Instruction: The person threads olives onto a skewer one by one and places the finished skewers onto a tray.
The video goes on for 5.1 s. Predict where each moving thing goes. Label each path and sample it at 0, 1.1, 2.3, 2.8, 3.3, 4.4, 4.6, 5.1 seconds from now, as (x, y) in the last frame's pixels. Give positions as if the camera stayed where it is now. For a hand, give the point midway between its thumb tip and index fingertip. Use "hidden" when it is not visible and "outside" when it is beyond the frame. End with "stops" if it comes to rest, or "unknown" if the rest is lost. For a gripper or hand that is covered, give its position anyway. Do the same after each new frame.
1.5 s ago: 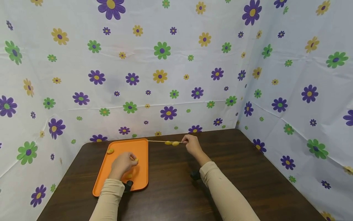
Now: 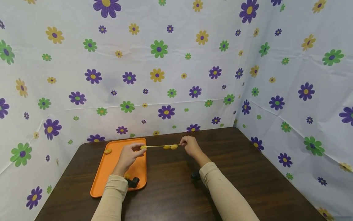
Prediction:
green olive: (143, 147) (146, 146) (150, 148) (152, 148) (153, 148) (158, 145) stops
left hand: (145, 148) (146, 148) (151, 149) (152, 149) (153, 149) (125, 166) (125, 174) (126, 176)

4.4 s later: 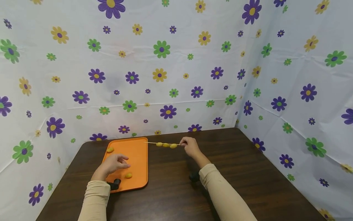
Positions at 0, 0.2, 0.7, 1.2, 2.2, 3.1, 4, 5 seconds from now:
green olive: (129, 176) (129, 176) (130, 173) (136, 153) (141, 147) (143, 149) (144, 150) (146, 151)
left hand: (127, 165) (127, 173) (128, 174) (136, 155) (141, 148) (144, 150) (144, 151) (146, 153)

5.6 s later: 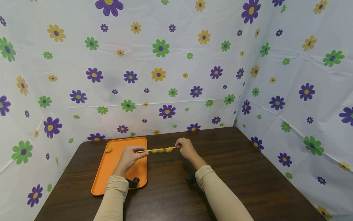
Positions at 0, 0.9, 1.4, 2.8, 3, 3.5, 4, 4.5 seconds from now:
wooden skewer with olives: (158, 150) (158, 150) (157, 149) (169, 143) (169, 144) (167, 144) (167, 144) (164, 145)
green olive: (154, 150) (154, 150) (153, 150) (166, 143) (166, 144) (164, 144) (163, 144) (160, 145)
green olive: (146, 152) (148, 152) (147, 150) (159, 143) (160, 144) (157, 144) (157, 145) (154, 145)
green olive: (109, 150) (109, 150) (109, 150) (110, 149) (110, 150) (114, 150) (116, 150) (125, 146)
left hand: (146, 153) (148, 153) (146, 152) (104, 147) (105, 149) (108, 152) (112, 152) (121, 148)
right hand: (177, 149) (177, 148) (176, 148) (186, 143) (186, 144) (184, 144) (184, 144) (181, 144)

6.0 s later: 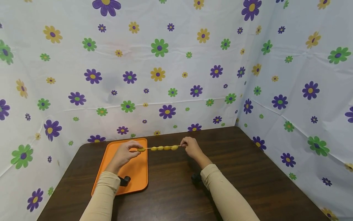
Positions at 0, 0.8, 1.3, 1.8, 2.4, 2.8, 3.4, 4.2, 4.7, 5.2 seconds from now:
wooden skewer with olives: (164, 148) (162, 147) (162, 148) (161, 149) (160, 149) (159, 149) (156, 146) (142, 148) (137, 149) (130, 154)
green olive: (161, 148) (159, 147) (158, 149) (158, 149) (157, 149) (156, 149) (152, 145) (139, 147) (135, 149) (128, 153)
green olive: (154, 149) (152, 148) (152, 150) (151, 150) (150, 150) (149, 149) (146, 146) (134, 147) (130, 148) (126, 150)
green olive: (141, 150) (142, 149) (143, 150) (144, 151) (144, 150) (142, 150) (139, 146) (129, 147) (125, 147) (123, 147)
left hand: (140, 152) (141, 149) (142, 152) (143, 153) (143, 152) (142, 151) (131, 148) (115, 151) (110, 153) (109, 152)
right hand: (182, 146) (181, 147) (180, 147) (181, 147) (179, 147) (178, 147) (175, 145) (158, 149) (151, 152) (138, 164)

